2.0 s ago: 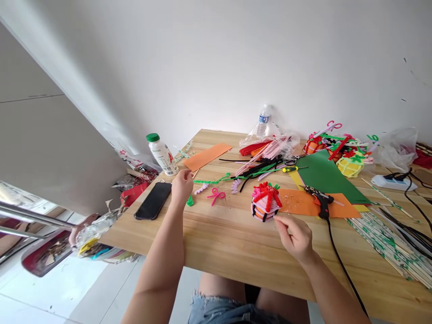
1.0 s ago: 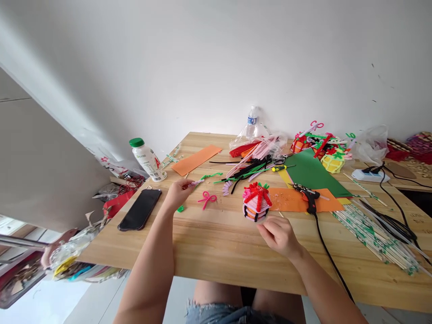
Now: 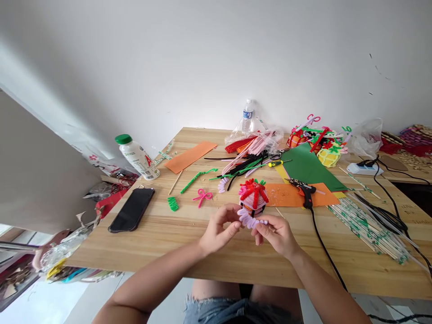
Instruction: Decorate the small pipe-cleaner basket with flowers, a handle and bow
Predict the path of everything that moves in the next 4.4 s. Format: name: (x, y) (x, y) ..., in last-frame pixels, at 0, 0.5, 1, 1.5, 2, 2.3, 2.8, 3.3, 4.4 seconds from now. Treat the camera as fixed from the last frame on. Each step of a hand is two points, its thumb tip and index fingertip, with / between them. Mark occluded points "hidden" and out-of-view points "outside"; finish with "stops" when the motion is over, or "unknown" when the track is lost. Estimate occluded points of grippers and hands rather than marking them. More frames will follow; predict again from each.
lilac pipe-cleaner flower: (248, 221) (248, 225) (249, 237) (252, 245) (250, 237) (251, 242) (252, 248) (248, 228) (250, 235)
left hand: (240, 223)/(241, 214) (249, 223)/(245, 234) (252, 232)/(248, 241) (255, 240)/(249, 247) (252, 233)/(248, 238) (253, 237)/(250, 242) (253, 243)/(251, 247) (250, 227)/(247, 232) (254, 232)/(248, 236)
right hand: (254, 225)/(253, 231) (255, 221)/(256, 222) (249, 230)/(248, 232) (252, 238)/(249, 240) (249, 226)/(250, 225) (248, 227)/(251, 230) (246, 231)/(247, 234) (250, 224)/(250, 223) (247, 225)/(245, 224)

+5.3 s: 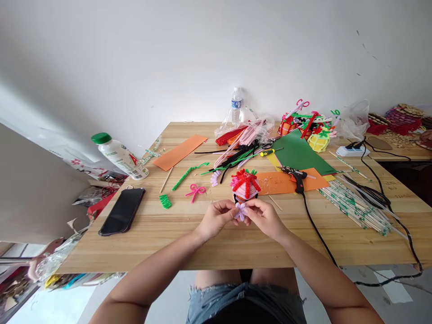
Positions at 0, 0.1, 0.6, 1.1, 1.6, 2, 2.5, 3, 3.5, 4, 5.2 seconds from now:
right hand: (242, 210)/(242, 209) (243, 209)/(243, 207) (243, 207)/(247, 210) (242, 208)/(241, 202) (244, 209)/(250, 214) (246, 210)/(248, 214) (246, 207)/(242, 207) (243, 210)/(240, 208) (243, 213)/(239, 213) (244, 210)/(244, 213) (245, 214)/(241, 219)

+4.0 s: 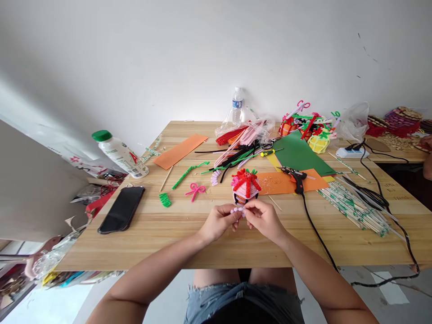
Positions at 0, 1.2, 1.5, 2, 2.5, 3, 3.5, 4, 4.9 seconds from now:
lilac pipe-cleaner flower: (239, 212) (237, 212) (236, 214) (236, 215) (238, 218) (234, 206) (239, 208) (242, 211) (239, 225)
left hand: (245, 213)/(242, 221) (243, 212)/(240, 221) (244, 212)/(242, 222) (242, 212)/(240, 222) (243, 210)/(244, 210) (238, 206)/(235, 198) (238, 204)/(237, 206) (241, 209)/(242, 206) (245, 222)/(240, 227)
right hand: (244, 210)/(244, 213) (245, 213)/(241, 219) (244, 212)/(245, 219) (244, 213)/(242, 219) (244, 208)/(242, 209) (236, 220)/(239, 211) (244, 207)/(244, 208) (245, 207)/(244, 206) (240, 215)/(238, 221)

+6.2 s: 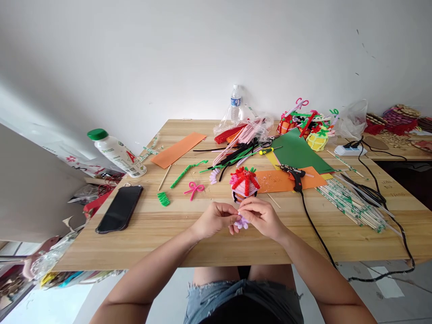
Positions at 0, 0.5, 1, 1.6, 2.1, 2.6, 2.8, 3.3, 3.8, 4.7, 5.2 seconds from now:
lilac pipe-cleaner flower: (241, 222) (240, 215) (240, 215) (293, 199) (293, 201) (238, 209) (230, 194) (243, 211) (246, 217) stops
black hot glue gun: (296, 175) (296, 174) (296, 173) (297, 172) (327, 163) (305, 196) (280, 204) (274, 211) (273, 213) (274, 209) (275, 210)
left hand: (245, 219)/(242, 224) (238, 209)/(239, 214) (240, 210)/(241, 213) (291, 196)/(292, 200) (291, 198)/(291, 202) (240, 210)/(243, 211) (229, 192)/(227, 195) (242, 206)/(241, 209) (245, 211)/(246, 214) stops
right hand: (241, 212)/(238, 216) (294, 181)/(300, 184) (297, 179)/(303, 181) (301, 178)/(305, 179) (324, 170)/(323, 171) (304, 215)/(298, 203) (279, 219)/(278, 209) (271, 225)/(268, 213) (271, 227)/(268, 217) (272, 223)/(271, 216) (272, 224)/(272, 215)

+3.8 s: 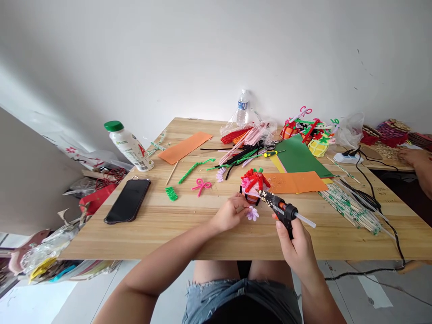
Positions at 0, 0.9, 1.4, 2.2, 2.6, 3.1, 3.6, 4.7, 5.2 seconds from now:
black hot glue gun: (281, 210) (282, 206) (282, 207) (281, 210) (278, 210) (283, 211) (291, 210) (308, 181) (308, 180)
right hand: (279, 222)/(275, 214) (279, 219)/(277, 213) (279, 221)/(278, 212) (278, 223)/(277, 218) (276, 224)/(277, 215) (280, 225)/(279, 218) (287, 224)/(284, 214) (305, 187)/(307, 191) (309, 186)/(312, 181)

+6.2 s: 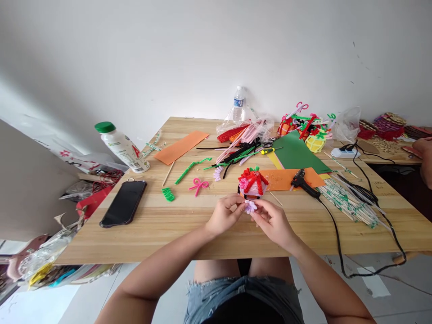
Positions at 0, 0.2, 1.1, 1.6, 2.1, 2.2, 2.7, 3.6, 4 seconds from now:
lilac pipe-cleaner flower: (250, 207) (249, 209) (247, 210) (247, 218) (248, 222) (248, 221) (248, 212) (244, 212) (244, 206)
left hand: (248, 204)/(248, 206) (249, 205)/(248, 208) (252, 207)/(251, 210) (253, 215)/(249, 221) (251, 219)/(248, 223) (251, 218)/(248, 221) (248, 203)/(250, 203) (243, 209)/(244, 209) (247, 201)/(243, 202)
right hand: (252, 213)/(249, 204) (252, 207)/(246, 198) (252, 203)/(249, 208) (247, 211)/(242, 217) (247, 215)/(242, 220) (247, 214)/(241, 219) (253, 202)/(247, 207) (247, 206)/(236, 204) (249, 201)/(243, 202)

